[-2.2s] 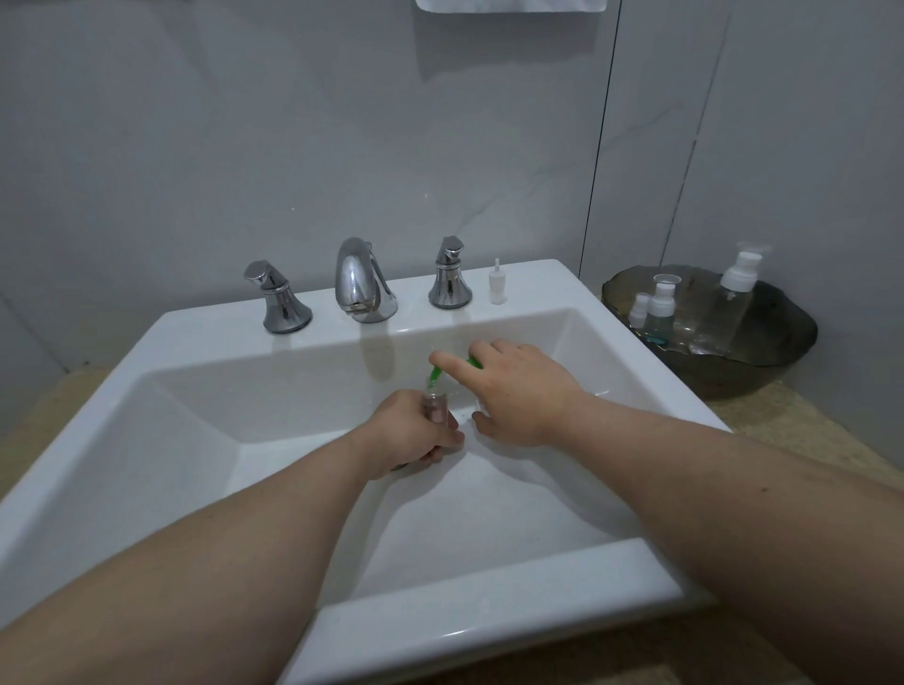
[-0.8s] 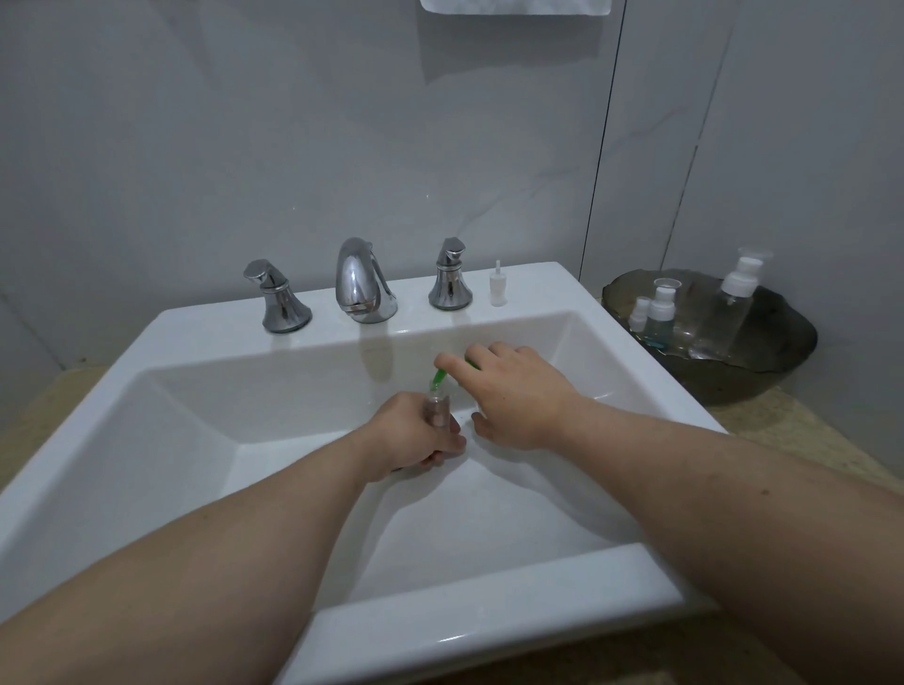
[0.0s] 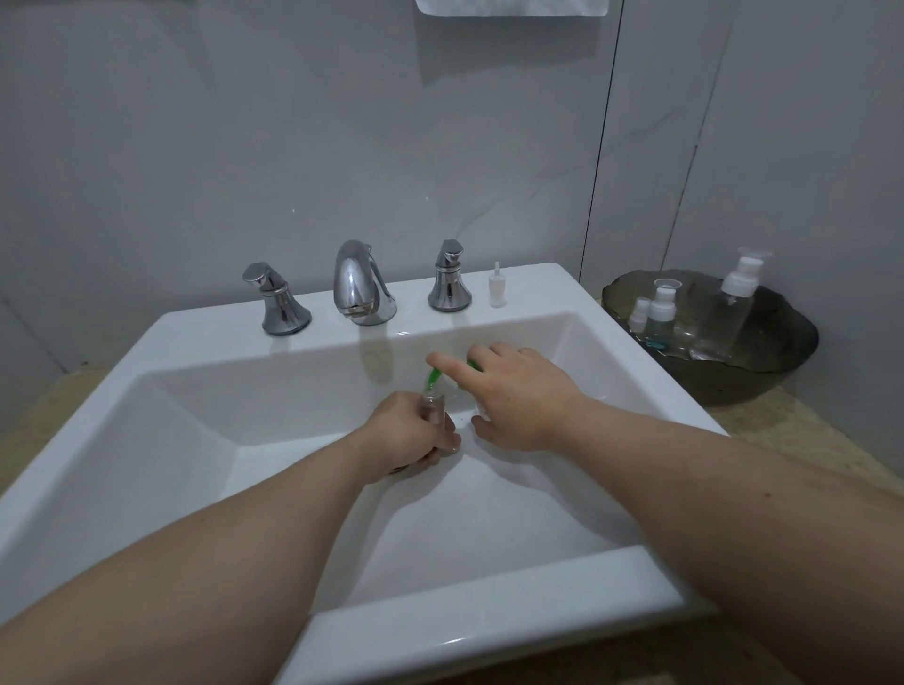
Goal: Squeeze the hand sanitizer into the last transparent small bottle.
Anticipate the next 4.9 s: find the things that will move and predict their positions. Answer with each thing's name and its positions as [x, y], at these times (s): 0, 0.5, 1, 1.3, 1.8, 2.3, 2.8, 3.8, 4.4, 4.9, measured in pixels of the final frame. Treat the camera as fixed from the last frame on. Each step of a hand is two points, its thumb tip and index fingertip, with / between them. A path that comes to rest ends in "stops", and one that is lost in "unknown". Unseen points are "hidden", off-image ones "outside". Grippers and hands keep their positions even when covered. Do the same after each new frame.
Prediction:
left hand: [454, 441]/[444, 439] [454, 443]/[445, 439] [458, 448]/[449, 443] [453, 444]/[444, 438] [450, 447]/[443, 436] [456, 452]/[447, 441] [462, 426]/[447, 414] [449, 444]/[438, 421] [452, 446]/[440, 422] [451, 445]/[434, 417]
right hand: [473, 409]/[434, 342] [474, 412]/[438, 353] [474, 411]/[446, 360] [472, 410]/[437, 351] [473, 412]/[440, 356] [474, 411]/[447, 358] [472, 410]/[435, 347] [476, 409]/[440, 358] stops

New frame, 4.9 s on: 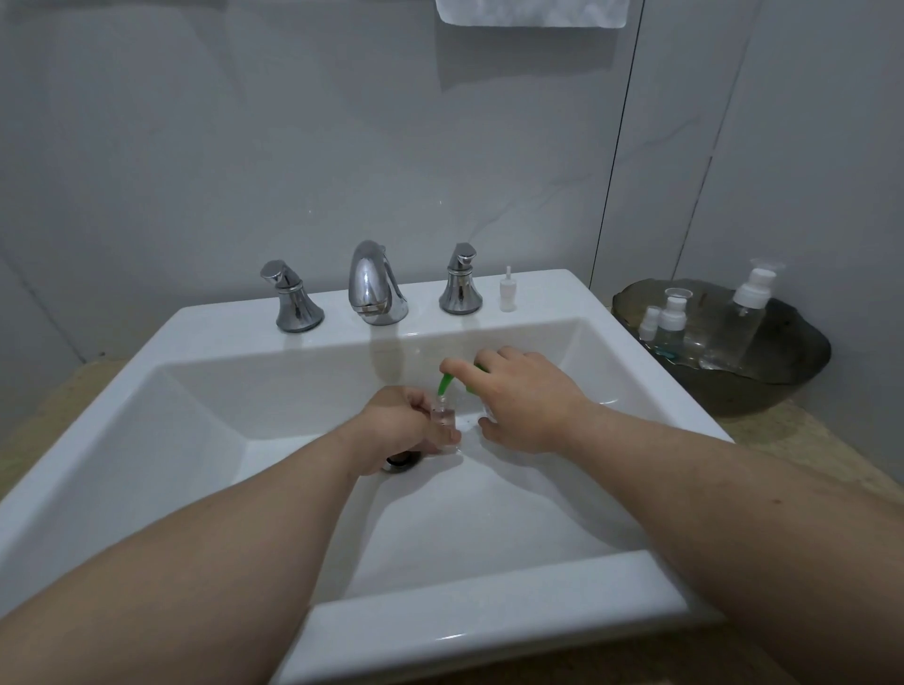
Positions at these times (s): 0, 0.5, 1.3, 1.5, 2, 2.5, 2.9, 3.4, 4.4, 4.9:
right hand: [482, 414]/[447, 358] [482, 412]/[450, 360] [481, 411]/[446, 353] [484, 413]/[447, 355] [484, 412]/[448, 356] [482, 411]/[449, 357] [485, 411]/[450, 358] [482, 413]/[447, 355] [482, 412]/[449, 356] [472, 399]/[482, 331]

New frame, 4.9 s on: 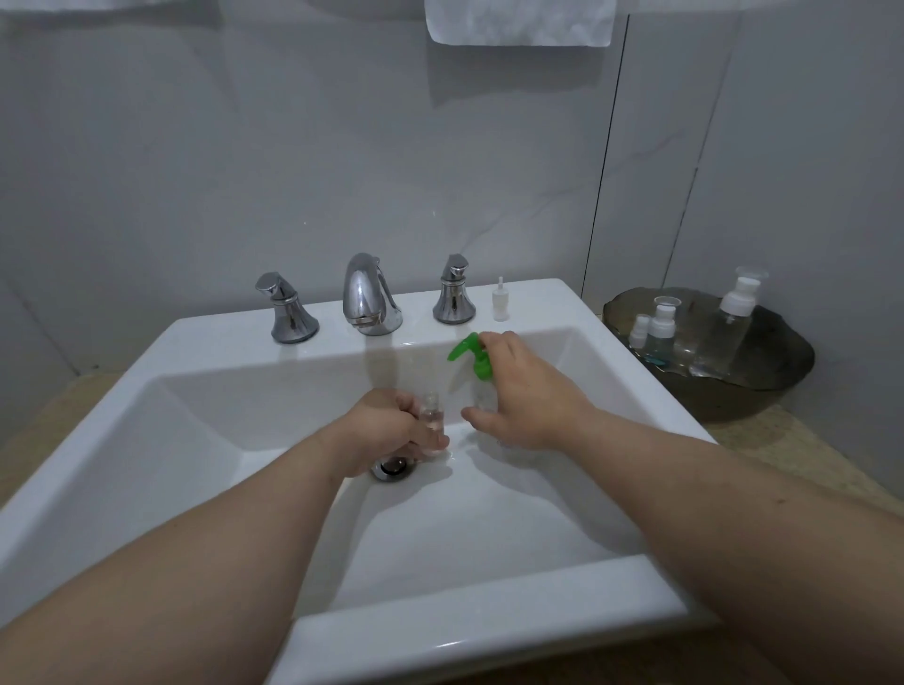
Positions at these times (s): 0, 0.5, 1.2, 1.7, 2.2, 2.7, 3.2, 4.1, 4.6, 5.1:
small transparent bottle: [431, 424] [437, 380] [454, 341] [470, 335] [468, 324] [465, 321] [469, 316] stops
small white spray cap: [500, 302] [500, 302] [500, 302] [499, 297] [522, 264] [516, 230] [490, 254] [481, 271] [481, 270] [490, 272]
left hand: [443, 451]/[435, 423] [452, 410]/[436, 383] [474, 370]/[450, 347] [486, 362]/[465, 342] [485, 353]/[464, 332] [481, 345]/[459, 327] [486, 344]/[465, 325] [485, 335]/[471, 316] stops
right hand: [466, 408]/[476, 341] [467, 379]/[488, 340] [505, 288]/[492, 298] [510, 270]/[480, 306] [515, 273]/[532, 282] [497, 225]/[499, 245] [471, 262]/[472, 271] [474, 246]/[474, 252] [476, 265]/[485, 225] [477, 261]/[491, 221]

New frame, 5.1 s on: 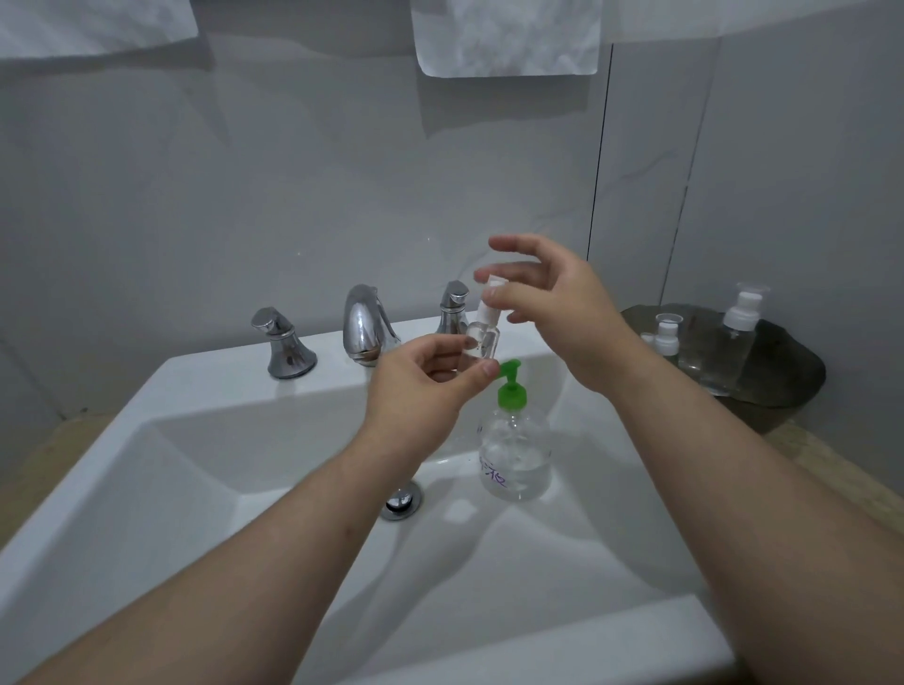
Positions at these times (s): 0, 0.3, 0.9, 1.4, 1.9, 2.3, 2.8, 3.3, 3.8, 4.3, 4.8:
small transparent bottle: [480, 343] [478, 343] [483, 337] [542, 302] hidden hidden hidden hidden hidden hidden [741, 394]
small white spray cap: [492, 298] [488, 298] [499, 282] [566, 251] hidden hidden hidden hidden hidden hidden [750, 371]
left hand: [492, 366]/[473, 345] [490, 361]/[473, 343] [470, 312]/[491, 348] [493, 331]/[494, 384] [513, 389]/[481, 364] [517, 415]/[494, 387] [509, 418]/[494, 392] [506, 419]/[493, 397] [505, 420]/[495, 399] [505, 420]/[495, 398] [499, 453]/[479, 414]
right hand: [479, 288]/[491, 247] [484, 292]/[491, 250] [495, 280]/[484, 263] [560, 245]/[553, 227] [705, 331]/[709, 319] [702, 346]/[709, 340] [707, 352]/[728, 335] [711, 364]/[731, 345] [718, 359]/[737, 341] [714, 351]/[742, 336] [519, 455]/[515, 394]

